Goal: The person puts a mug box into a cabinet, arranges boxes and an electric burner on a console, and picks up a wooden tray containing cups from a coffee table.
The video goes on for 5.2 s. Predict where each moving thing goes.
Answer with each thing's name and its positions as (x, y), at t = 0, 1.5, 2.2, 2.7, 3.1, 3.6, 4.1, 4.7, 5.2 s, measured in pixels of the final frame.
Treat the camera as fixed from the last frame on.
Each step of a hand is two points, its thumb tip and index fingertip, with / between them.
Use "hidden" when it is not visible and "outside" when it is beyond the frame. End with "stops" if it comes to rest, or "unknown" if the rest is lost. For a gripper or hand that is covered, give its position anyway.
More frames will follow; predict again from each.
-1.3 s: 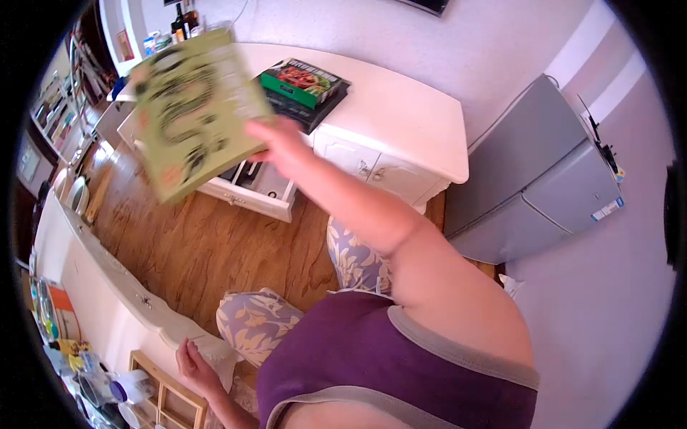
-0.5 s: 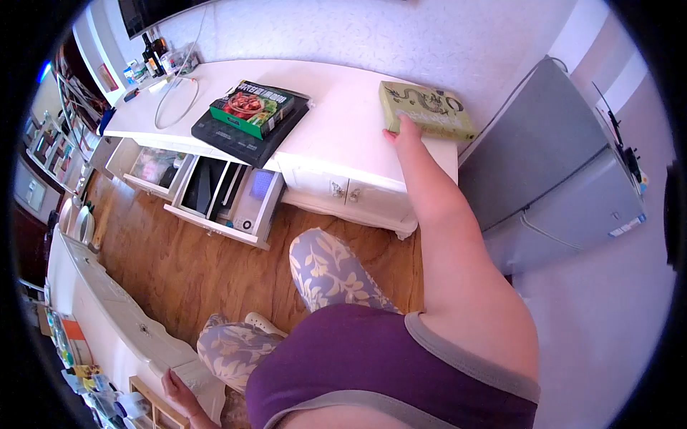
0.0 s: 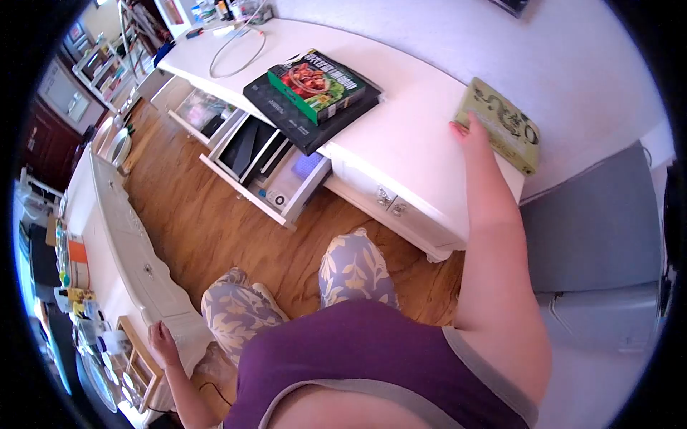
flat black box: (309, 116) (321, 122) (329, 126) (369, 138) (384, 165) (387, 163) (378, 157) (378, 157) (372, 151)
green printed coffee carton: (316, 85) (310, 99) (314, 105) (353, 115) (371, 134) (372, 126) (368, 103) stops
left hand: (161, 326)/(161, 323) (161, 325)/(160, 324) (175, 306)/(174, 304) (176, 305)/(175, 300) (247, 238)/(237, 213) (350, 167)/(322, 121) (338, 131)/(320, 102) (324, 179)/(339, 133) (329, 152)/(327, 144)
right hand: (469, 111)/(467, 120) (375, 133)/(372, 131) (366, 134)/(368, 133) (392, 162)/(394, 160) (386, 187)/(376, 185) (374, 184)/(362, 184) (523, 165)/(530, 170) (473, 160)/(484, 145) (407, 162)/(409, 160)

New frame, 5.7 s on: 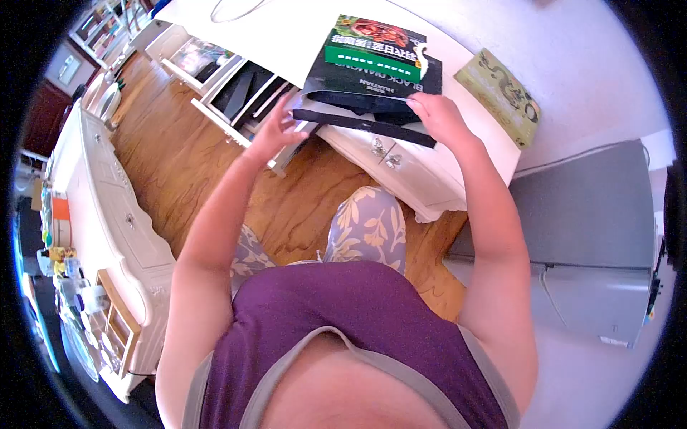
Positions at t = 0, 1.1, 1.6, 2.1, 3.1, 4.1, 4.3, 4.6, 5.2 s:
flat black box: (370, 91) (378, 89) (381, 93) (387, 97) (491, 99) (506, 98) stops
green printed coffee carton: (376, 47) (384, 45) (389, 51) (397, 52) (512, 85) (517, 75) stops
left hand: (307, 133)/(286, 95) (314, 93)/(317, 89) (336, 94)/(339, 96) (335, 98)/(340, 96) (333, 110)/(338, 113) (216, 181)/(226, 174) (213, 190)/(222, 183) (182, 245)/(189, 234) (139, 340)/(138, 333)
right hand: (411, 104)/(414, 108) (415, 138)/(413, 122) (439, 140)/(459, 124) (440, 125)/(452, 117) (544, 132)/(547, 130) (500, 99)/(532, 87) (502, 95)/(533, 84) (485, 78)/(505, 60) (260, 169)/(249, 140)

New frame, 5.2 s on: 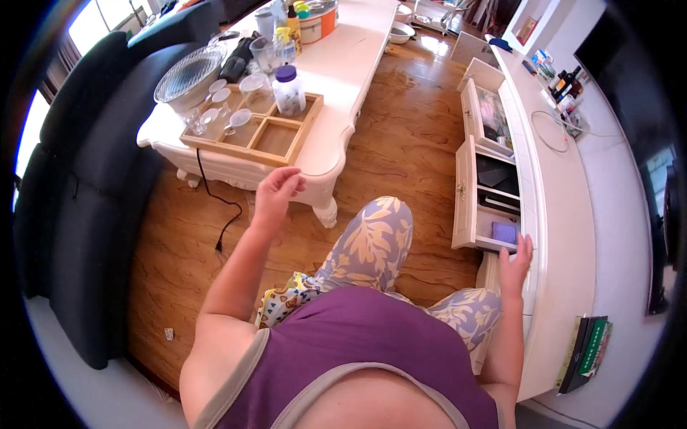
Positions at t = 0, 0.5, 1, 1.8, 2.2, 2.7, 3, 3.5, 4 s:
round electric burner with wire grill: (190, 77) (190, 77) (190, 77) (190, 77) (190, 77) (189, 76) (189, 77) (177, 88) (161, 108)
left hand: (295, 177)/(299, 172) (226, 176)/(227, 170) (199, 157)/(200, 159) (183, 138)/(184, 140) (170, 109)/(172, 114) (189, 87)/(192, 93) (184, 89)/(189, 95) (159, 110)/(164, 118) (147, 134)/(151, 141)
right hand: (506, 251)/(521, 235) (422, 204)/(428, 182) (408, 199)/(416, 177) (406, 198)/(411, 179) (431, 194)/(437, 178) (430, 189)/(434, 177) (427, 185)/(431, 173) (427, 185)/(429, 175) (418, 180)/(419, 172)

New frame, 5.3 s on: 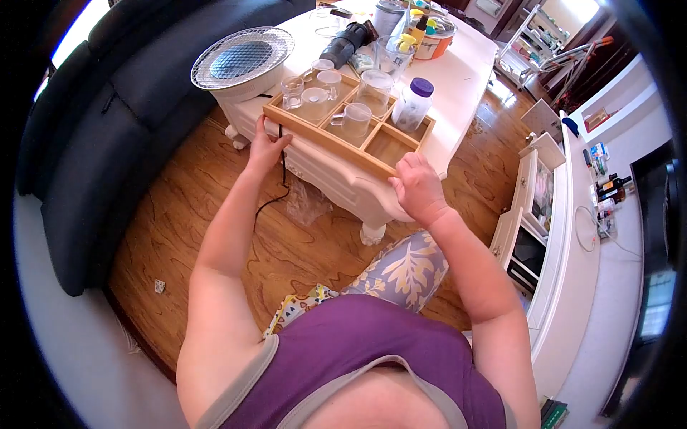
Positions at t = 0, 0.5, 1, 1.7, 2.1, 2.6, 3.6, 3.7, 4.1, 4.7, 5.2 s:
olive green box with dragon print: (528, 422) (528, 422) (528, 422) (528, 422) (528, 422) (528, 422) (528, 422) (528, 422) (528, 422) (528, 422) (540, 406)
round electric burner with wire grill: (243, 61) (243, 61) (241, 60) (236, 68) (225, 75) (200, 86) (574, 302) (581, 324) (567, 368) (559, 359) (559, 359)
left hand: (291, 138)/(267, 119) (212, 145)/(214, 137) (217, 65)/(221, 86) (214, 87)/(216, 93) (206, 106)/(212, 107) (176, 135)/(185, 123) (526, 253)/(515, 235) (556, 282)/(550, 269) (567, 344)/(561, 338) (560, 337)/(555, 332) (560, 337)/(556, 332)
right hand: (393, 182)/(399, 174) (398, 185)/(404, 178) (399, 186)/(404, 178) (398, 185)/(404, 177) (399, 185)/(403, 177) (398, 185)/(403, 177) (569, 359)/(575, 325) (574, 371)/(580, 348) (558, 394)/(557, 386) outside outside

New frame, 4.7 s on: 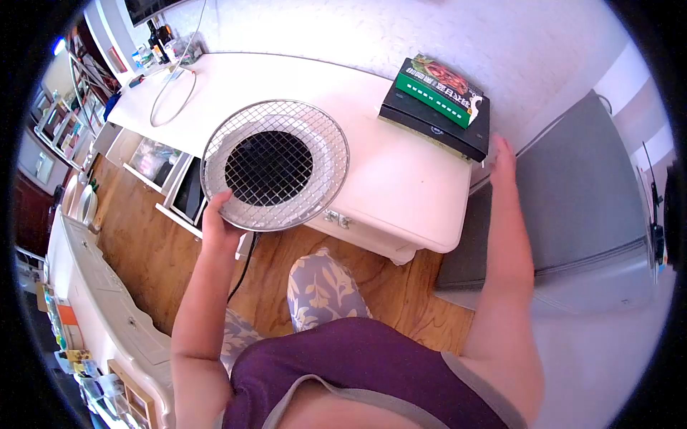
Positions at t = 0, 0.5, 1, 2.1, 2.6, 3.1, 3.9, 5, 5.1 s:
olive green box with dragon print: (422, 137) (397, 124) (357, 107) (317, 99) stops
flat black box: (435, 120) (405, 106) (324, 78) stops
green printed coffee carton: (440, 90) (409, 76) (321, 50) (316, 59) stops
round electric burner with wire grill: (273, 166) (272, 165) (275, 165) (435, 132) (436, 122) (436, 122) (433, 123) (427, 115) (425, 115)
left hand: (227, 192)/(235, 186) (225, 194)/(233, 186) (223, 194)/(232, 187) (401, 129)/(391, 129) (331, 177)/(332, 173) (278, 272)/(273, 270) (216, 265)/(216, 271) (194, 197)/(191, 211) (193, 203)/(190, 217)
right hand: (498, 135)/(505, 137) (447, 118)/(448, 113) (349, 84)/(367, 80) (454, 172)/(440, 170) (425, 198)/(435, 180) (393, 241)/(386, 238) (415, 145)/(412, 156) (465, 133)/(450, 134) (464, 132)/(450, 134)

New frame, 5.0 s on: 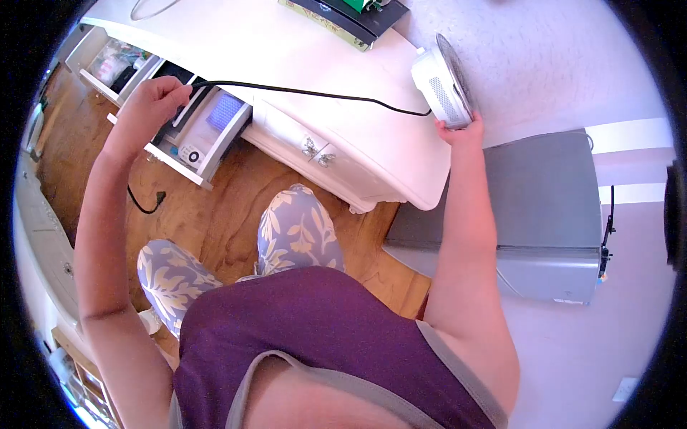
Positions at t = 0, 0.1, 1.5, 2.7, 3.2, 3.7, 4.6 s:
round electric burner with wire grill: (444, 83) (443, 83) (432, 86) (421, 85) (421, 85) (421, 85) (431, 74)
left hand: (188, 89)/(177, 109) (187, 96)/(177, 117) (433, 251)/(438, 235) (478, 0)/outside (371, 8)/(367, 1) (383, 33)/(376, 32) (401, 65)/(383, 46)
right hand: (473, 112)/(457, 107) (473, 111)/(457, 107) (453, 110)/(441, 112) (498, 115)/(487, 114) (486, 86)/(483, 87) (471, 90)/(463, 93) (457, 110)/(444, 110)

